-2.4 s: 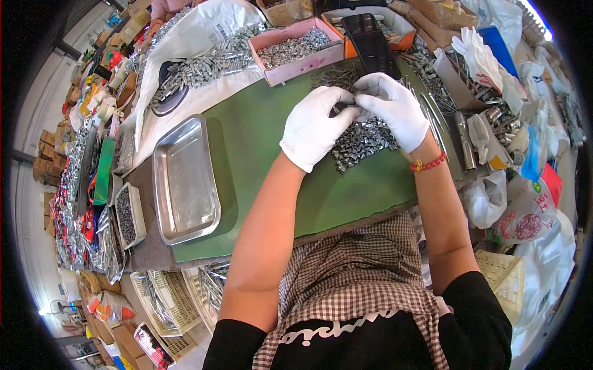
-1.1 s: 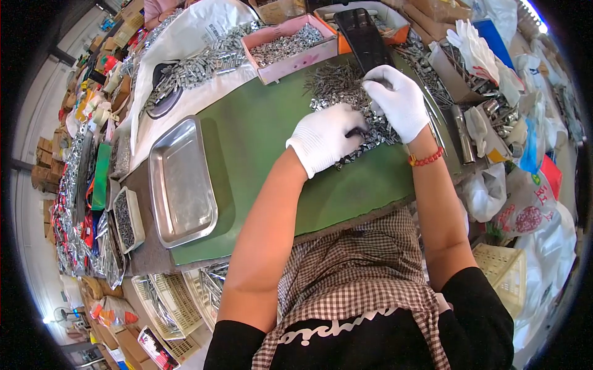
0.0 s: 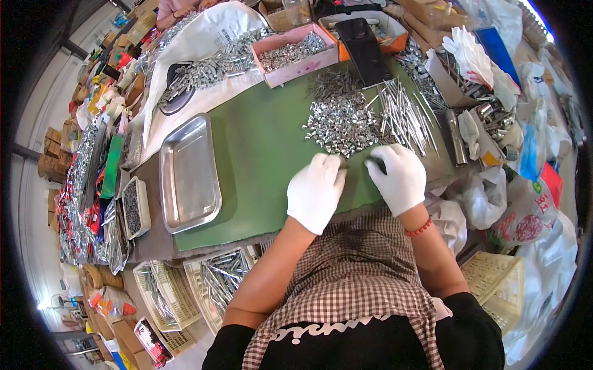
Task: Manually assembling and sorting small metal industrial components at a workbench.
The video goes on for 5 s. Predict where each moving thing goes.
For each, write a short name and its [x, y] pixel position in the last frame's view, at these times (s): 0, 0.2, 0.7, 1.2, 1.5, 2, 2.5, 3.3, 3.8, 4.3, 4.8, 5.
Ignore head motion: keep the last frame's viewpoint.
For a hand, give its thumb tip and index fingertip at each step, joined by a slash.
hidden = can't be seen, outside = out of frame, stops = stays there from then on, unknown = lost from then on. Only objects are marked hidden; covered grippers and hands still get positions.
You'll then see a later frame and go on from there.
pinch of small dark springs: hidden hidden hidden hidden hidden [336, 77] [347, 144] [360, 169] [371, 163] [354, 181] hidden hidden
left hand: [342, 173]/[338, 167] [336, 161]/[332, 156] [347, 203]/[348, 192] [309, 239]/[306, 230] [273, 233]/[271, 234] [309, 239]/[310, 231] [338, 156]/[341, 141] [352, 176]/[350, 168] [342, 159]/[342, 153] [346, 189]/[345, 182] stops
right hand: [371, 160]/[376, 158] [373, 157]/[377, 154] [374, 156]/[369, 150] [372, 144]/[370, 142] [342, 84]/[339, 82] [334, 78]/[338, 76] [353, 144]/[349, 139] [366, 175]/[363, 163] [369, 169]/[369, 156] [358, 187]/[356, 175] [364, 164]/[363, 158] [363, 181]/[365, 176]

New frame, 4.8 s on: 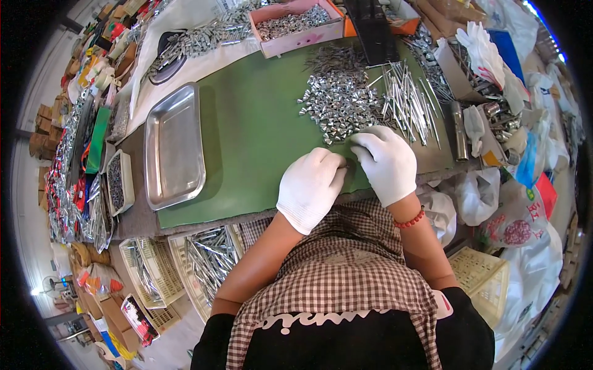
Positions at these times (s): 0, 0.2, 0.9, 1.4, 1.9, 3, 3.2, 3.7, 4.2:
batch of short metal tubes: [211, 34] [211, 34] [211, 34] [211, 34] [211, 34] [211, 34] [211, 34] [226, 35] [219, 55]
left hand: [339, 172]/[339, 167] [337, 173]/[338, 168] [343, 191]/[354, 164] [341, 207]/[348, 180] [272, 224]/[265, 190] [163, 55]/[154, 60] [173, 50]/[169, 55] [235, 24]/[217, 25] [243, 35]/[235, 30]
right hand: [360, 147]/[360, 140] [357, 165]/[360, 159] [366, 167]/[364, 158] [361, 181]/[357, 176] [374, 154]/[379, 154] [371, 173]/[373, 163] [372, 178]/[372, 170] [367, 173]/[372, 167] [363, 163]/[370, 160]

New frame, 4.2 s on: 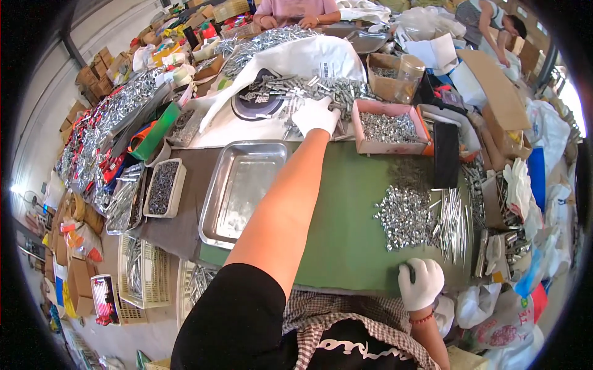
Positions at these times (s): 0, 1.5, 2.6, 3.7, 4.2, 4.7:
batch of short metal tubes: [315, 125] [340, 178] stops
left hand: [336, 112]/[330, 103] [278, 106]/[267, 100] [290, 127]/[286, 119] [349, 204]/[350, 199] [377, 275]/[380, 269] [383, 276]/[385, 269]
right hand: [405, 266]/[411, 265] [402, 265]/[407, 266] [405, 261]/[409, 261] [447, 244]/[455, 244] [442, 268]/[443, 265] [414, 274]/[411, 269]

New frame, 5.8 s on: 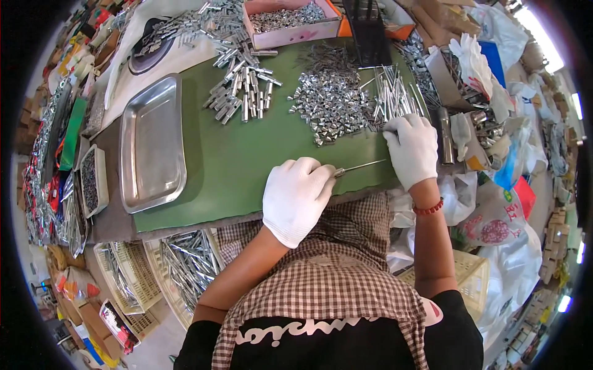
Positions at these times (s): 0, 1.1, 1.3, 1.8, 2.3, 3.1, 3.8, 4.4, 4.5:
thick steel cylinder tool: [446, 135] [446, 135] [446, 135] [446, 135] [402, 153] hidden hidden hidden hidden
short metal tube: [337, 173] [338, 169] [338, 169] [335, 169] [336, 170] hidden hidden [139, 112] [139, 112]
thin metal rod: [364, 166] [365, 161] [365, 160] [361, 161] [363, 161] [356, 172] [237, 125] [156, 100] [156, 100]
dirty grey work glove: [461, 132] [461, 132] [461, 132] [492, 114] [498, 117] stops
left hand: [328, 180]/[330, 173] [327, 182]/[326, 172] [328, 178]/[330, 170] [323, 178]/[324, 170] [326, 179]/[326, 171] [330, 176]/[324, 169] [147, 105]/[147, 102] [235, 116]/[235, 110] [236, 118]/[235, 111]
right hand: [390, 132]/[392, 128] [350, 180]/[340, 166] [442, 144]/[452, 123] [492, 127]/[505, 112] [398, 177]/[413, 143] [421, 125]/[428, 122] [432, 126]/[437, 125] [437, 130]/[439, 125] [435, 134]/[435, 127]

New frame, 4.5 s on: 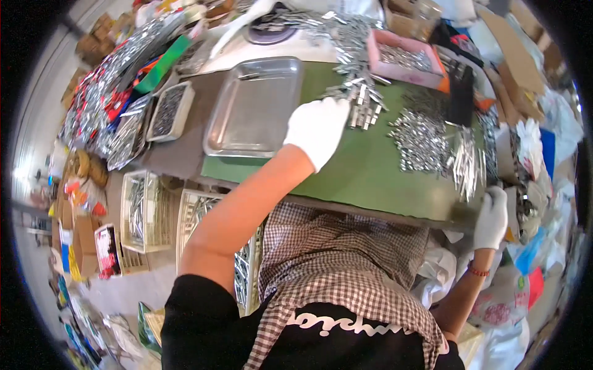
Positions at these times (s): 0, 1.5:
left hand: [341, 120]/[341, 115] [395, 201]/[399, 193]
right hand: [485, 195]/[487, 190] [448, 174]/[450, 170]

